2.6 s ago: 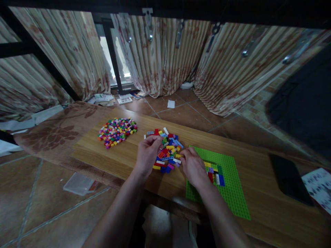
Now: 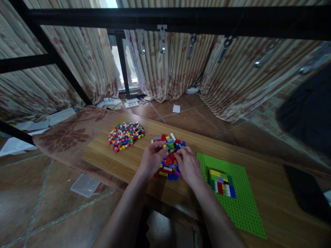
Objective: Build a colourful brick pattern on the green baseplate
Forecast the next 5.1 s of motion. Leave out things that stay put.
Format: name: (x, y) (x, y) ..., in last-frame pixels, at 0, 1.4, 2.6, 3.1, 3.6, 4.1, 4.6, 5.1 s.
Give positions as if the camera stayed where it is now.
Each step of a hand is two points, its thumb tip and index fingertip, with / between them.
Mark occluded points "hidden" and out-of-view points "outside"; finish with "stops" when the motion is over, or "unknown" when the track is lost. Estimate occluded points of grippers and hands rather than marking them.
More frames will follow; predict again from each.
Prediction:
white brick: hidden (188, 163) (208, 163) (227, 180) (225, 190) (228, 189) stops
left hand: (170, 149)/(168, 144) (177, 149)/(176, 154) (186, 168)/(191, 167) (193, 167)/(199, 168) (222, 190)/(224, 194) (225, 197)/(225, 193) (225, 196)/(221, 186) (226, 195)/(221, 185)
right hand: (177, 154)/(175, 156) (192, 165)/(189, 165) (209, 160)/(207, 159) (231, 180)/(227, 176) (229, 184)/(223, 184) (237, 181)/(232, 182) (237, 178)/(230, 177) (228, 178)/(231, 180)

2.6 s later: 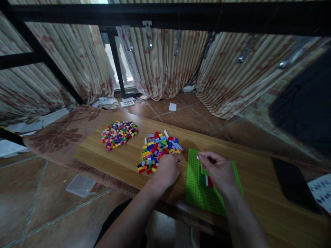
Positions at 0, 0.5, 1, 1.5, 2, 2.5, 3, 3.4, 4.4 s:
white brick: (198, 158) (217, 174) (216, 184) (219, 182) (218, 181) (218, 181) (218, 184) (218, 184) hidden
left hand: (177, 163)/(183, 163) (184, 163)/(190, 163) (212, 184)/(214, 187) (215, 190)/(215, 187) (215, 189)/(211, 180) (216, 189)/(212, 179) (216, 188)/(212, 182) (215, 186)/(211, 184) unknown
right hand: (199, 155)/(197, 155) (219, 173)/(216, 170) (218, 178)/(213, 178) (226, 175)/(221, 176) (226, 171)/(220, 171) (218, 172)/(221, 174) (216, 176)/(220, 174) (215, 177)/(221, 175) (205, 180)/(198, 172)

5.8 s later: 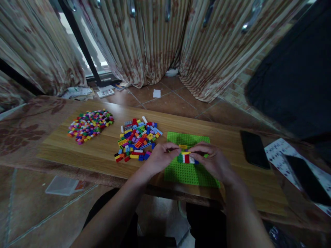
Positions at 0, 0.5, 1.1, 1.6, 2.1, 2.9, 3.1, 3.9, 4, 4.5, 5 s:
narrow yellow brick: (186, 153) (188, 159) (187, 163) (187, 163) (189, 158) hidden hidden hidden hidden hidden (189, 157)
yellow brick: hidden hidden hidden hidden hidden hidden hidden (174, 154) (174, 153) (183, 157) (185, 157)
left hand: (182, 151)/(183, 156) (186, 159)/(190, 164) (186, 167)/(189, 161) (186, 168)/(188, 161) (190, 162)/(191, 154) (189, 161)/(186, 147) (189, 162)/(186, 146) (167, 131)/(186, 140) (167, 132)/(187, 140) (178, 149)/(179, 151) (183, 157)/(185, 161)
right hand: (190, 154)/(187, 153) (190, 155)/(185, 155) (195, 149)/(190, 149) (198, 148)/(192, 148) (198, 147)/(193, 148) (190, 155)/(195, 154) (189, 155)/(195, 154) (185, 152)/(184, 149) (177, 159)/(176, 151) (183, 162)/(181, 154) (188, 161)/(184, 153)

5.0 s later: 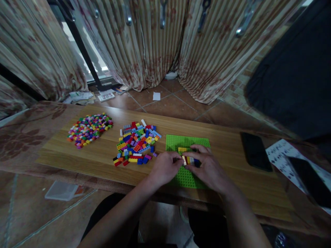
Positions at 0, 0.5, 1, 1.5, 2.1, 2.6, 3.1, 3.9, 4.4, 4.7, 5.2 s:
left hand: (182, 160)/(185, 164) (185, 161)/(186, 163) (186, 161)/(187, 164) (186, 160)/(187, 162) (177, 152)/(177, 156) (168, 151)/(173, 148) (163, 144)/(167, 143) (112, 125)/(120, 127) (123, 130)/(126, 129) (144, 136)/(145, 137) (157, 145)/(158, 145)
right hand: (188, 164)/(183, 156) (189, 164)/(186, 156) (192, 164)/(188, 155) (191, 163)/(188, 154) (209, 148)/(208, 143) (214, 151)/(209, 151) (211, 139)/(207, 137) (153, 152)/(151, 147) (149, 150)/(149, 146) (150, 148)/(151, 143) (155, 150)/(154, 148)

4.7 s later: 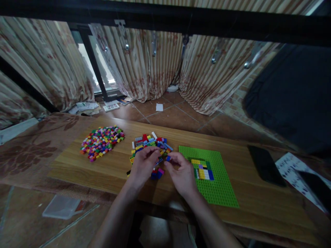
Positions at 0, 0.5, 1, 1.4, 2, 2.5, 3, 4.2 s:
small blue brick: (168, 158) (173, 162) (179, 163) (179, 161) (167, 165) (165, 162) (166, 163) (200, 168)
left hand: (162, 150)/(161, 151) (174, 159)/(174, 158) (178, 161)/(181, 162) (177, 161)/(178, 158) (135, 152)/(138, 149) (141, 158)/(143, 156) (150, 163)/(149, 163) (196, 169)/(196, 170)
right hand: (166, 162)/(166, 156) (171, 164)/(171, 162) (179, 165)/(177, 163) (178, 164)/(176, 161) (169, 166)/(167, 164) (168, 166)/(165, 164) (168, 166)/(164, 164) (199, 170)/(196, 166)

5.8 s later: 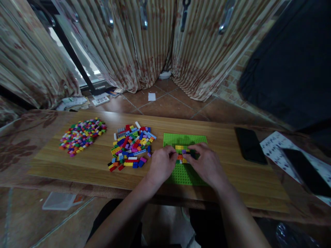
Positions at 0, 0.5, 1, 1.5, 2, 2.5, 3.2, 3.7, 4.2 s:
green baseplate: (187, 158) (187, 158) (187, 158) (187, 158) (187, 158) (187, 158) (187, 158) (186, 159) (181, 162)
left hand: (176, 153)/(178, 157) (176, 156)/(178, 155) (176, 156)/(178, 154) (176, 156)/(177, 153) (175, 156)/(176, 150) (169, 152)/(173, 148) (163, 143)/(166, 141) (144, 138)/(147, 137) (120, 133)/(122, 132)
right hand: (185, 153)/(187, 149) (182, 156)/(185, 149) (187, 149)/(192, 143) (184, 151)/(190, 143) (183, 151)/(189, 142) (197, 145)/(197, 143) (188, 151)/(188, 141) (182, 160)/(178, 144) (170, 156)/(169, 144)

